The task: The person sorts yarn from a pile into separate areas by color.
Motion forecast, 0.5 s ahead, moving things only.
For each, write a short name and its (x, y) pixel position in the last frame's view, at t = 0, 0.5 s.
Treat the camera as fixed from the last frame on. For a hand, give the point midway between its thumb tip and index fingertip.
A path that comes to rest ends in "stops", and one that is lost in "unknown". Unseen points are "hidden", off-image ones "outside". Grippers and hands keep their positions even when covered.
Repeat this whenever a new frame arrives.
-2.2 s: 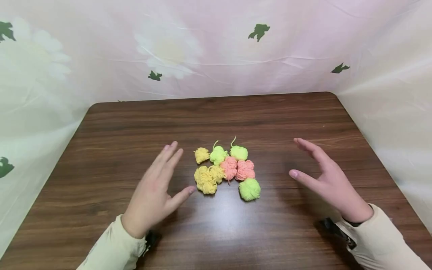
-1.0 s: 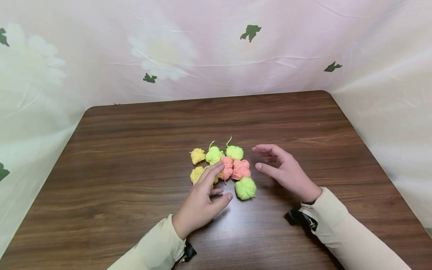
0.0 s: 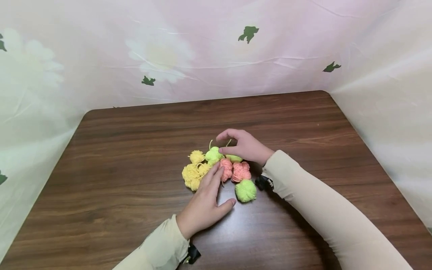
large yellow yarn ball: (192, 176) (183, 173)
left hand: (232, 184) (225, 174)

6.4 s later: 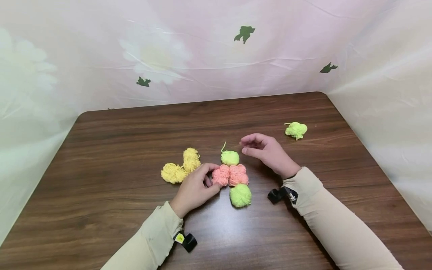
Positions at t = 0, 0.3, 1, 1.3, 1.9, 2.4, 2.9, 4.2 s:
small lime green yarn ball: (230, 157) (230, 157) (230, 157) (231, 157) (237, 151) (246, 148) (256, 142) (285, 127)
right hand: (245, 146) (236, 152) (234, 159) (234, 159) (241, 151) (251, 147) (261, 141) (291, 125)

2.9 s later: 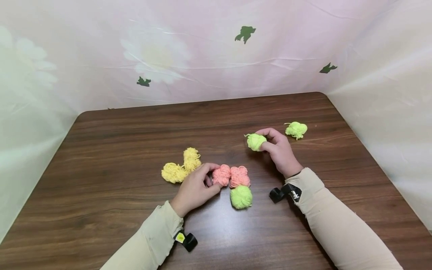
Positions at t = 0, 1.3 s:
small lime green yarn ball: (257, 142) (286, 127)
right hand: (262, 141) (291, 125)

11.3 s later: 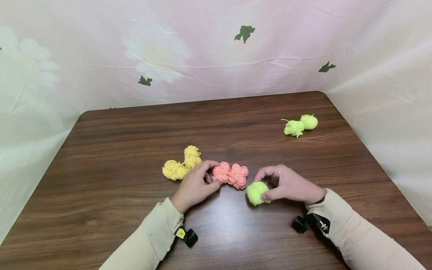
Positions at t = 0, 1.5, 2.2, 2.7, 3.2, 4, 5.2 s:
large round lime green yarn ball: (258, 194) (288, 156) (303, 143) (310, 139) (312, 136) stops
right hand: (263, 195) (294, 157) (309, 142) (317, 137) (321, 133) (295, 141) (243, 175)

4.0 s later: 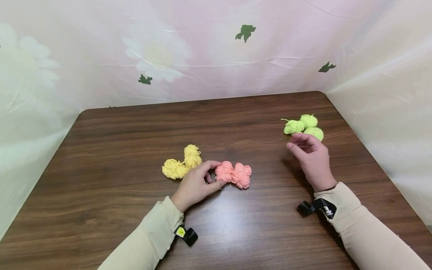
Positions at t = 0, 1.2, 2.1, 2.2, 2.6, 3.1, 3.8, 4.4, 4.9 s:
left hand: (226, 175) (227, 176) (224, 170) (223, 170) (213, 172) (186, 167) (177, 167) (177, 172) (170, 170)
right hand: (295, 141) (242, 175) stops

